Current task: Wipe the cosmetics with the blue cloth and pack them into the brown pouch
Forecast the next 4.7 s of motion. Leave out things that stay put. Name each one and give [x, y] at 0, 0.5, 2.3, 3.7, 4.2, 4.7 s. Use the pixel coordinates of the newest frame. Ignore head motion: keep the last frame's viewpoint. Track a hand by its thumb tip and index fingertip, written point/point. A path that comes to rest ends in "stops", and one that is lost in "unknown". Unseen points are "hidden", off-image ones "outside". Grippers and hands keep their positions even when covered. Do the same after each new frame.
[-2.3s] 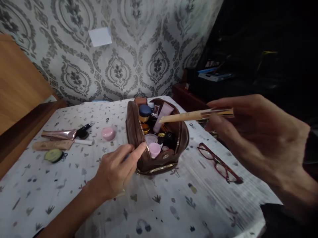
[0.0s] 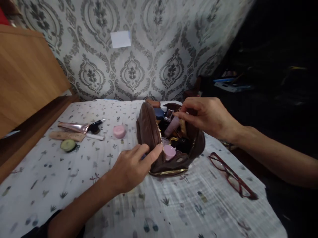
slim white tube: [95, 136] [95, 136] hidden [117, 155] [111, 156] [108, 156]
left hand: [148, 155]/[161, 146] [119, 132]/[122, 121] [103, 143]/[113, 141] [117, 150]/[114, 141] [105, 140]/[104, 150] unknown
right hand: [173, 112]/[183, 119] [163, 129]/[157, 127] [107, 170]/[108, 157] [118, 167]/[120, 164] [112, 167]/[115, 169] [111, 172]/[113, 169]

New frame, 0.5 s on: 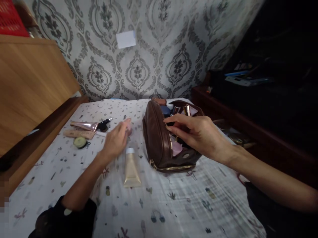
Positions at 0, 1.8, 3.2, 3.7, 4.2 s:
slim white tube: [101, 134] hidden [125, 151] [119, 152] [117, 152]
left hand: [126, 130]/[129, 119] [112, 140]/[121, 138] [125, 146]/[122, 138] [114, 137]/[114, 146] unknown
right hand: [169, 126]/[164, 124] [117, 164]/[117, 153] [126, 162]/[128, 159] [121, 161]/[123, 164] [120, 165]/[122, 163]

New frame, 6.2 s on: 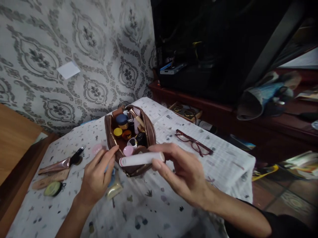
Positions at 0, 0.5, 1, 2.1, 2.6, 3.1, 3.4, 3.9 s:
blue cloth: [112, 177] [114, 178] [113, 176] [112, 177] [113, 172] stops
slim white tube: [142, 159] [133, 147] hidden hidden [114, 125] [114, 125] [114, 125] hidden
left hand: [113, 158]/[120, 145] [111, 158]/[117, 149] [111, 158]/[116, 150] [111, 159]/[116, 150] [112, 160]/[117, 149] stops
right hand: [152, 160]/[148, 151] [141, 147]/[138, 142] unknown

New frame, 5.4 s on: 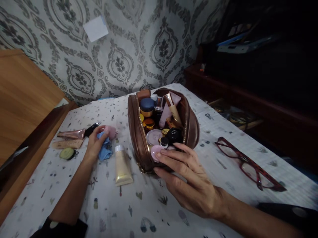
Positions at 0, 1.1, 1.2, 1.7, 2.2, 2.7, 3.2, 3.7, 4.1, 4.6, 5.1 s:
blue cloth: hidden [104, 202] [111, 189] [109, 179] [134, 181] [127, 215] [156, 173] [157, 173] [158, 174] [154, 172] [153, 171]
round pink jar: hidden [105, 219] [112, 206] [124, 217] [142, 205] [162, 193] [158, 113] [146, 117] [146, 118] [150, 120] [150, 120]
right hand: [168, 173]/[156, 172] outside/[114, 190] outside/[114, 191] outside/[122, 188] unknown

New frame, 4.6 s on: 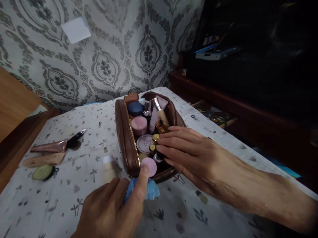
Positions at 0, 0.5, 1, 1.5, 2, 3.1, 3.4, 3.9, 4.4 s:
blue cloth: [147, 189] [145, 187] [71, 153] [41, 168] [85, 184] [84, 189] [76, 223] [80, 199] [58, 221]
round green jar: [43, 173] [43, 173] [43, 173] [73, 175] [105, 177] [110, 169] [109, 172] [110, 179] [106, 192]
left hand: [134, 190]/[148, 163] [136, 191]/[148, 163] [61, 159]/[66, 151] [46, 168]/[41, 162] [90, 183]/[95, 165] [92, 191]/[94, 171] [86, 187]/[98, 174] [87, 201]/[93, 180] [64, 202]/[76, 204]
right hand: [167, 161]/[157, 166] [169, 164]/[152, 145] [159, 170]/[142, 151] [83, 236]/[79, 227] [89, 204]/[89, 186] [93, 202]/[101, 174] [94, 203]/[98, 176] [88, 215]/[97, 189] outside/[79, 212]

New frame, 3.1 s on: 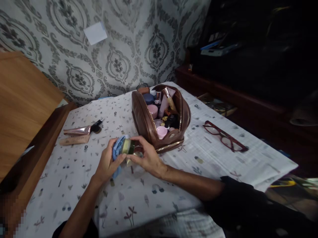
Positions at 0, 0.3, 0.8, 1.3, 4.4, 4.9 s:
blue cloth: [117, 151] [116, 168] [117, 154] [114, 156] hidden hidden
round green jar: [128, 147] [127, 149] [129, 154] [128, 159] hidden hidden
left hand: [124, 150]/[121, 141] [121, 147]/[125, 143] [123, 155]/[123, 145] [116, 146]/[120, 150] unknown
right hand: [125, 156]/[128, 141] [125, 159]/[126, 143] [124, 162]/[127, 149] [124, 174]/[126, 151] unknown

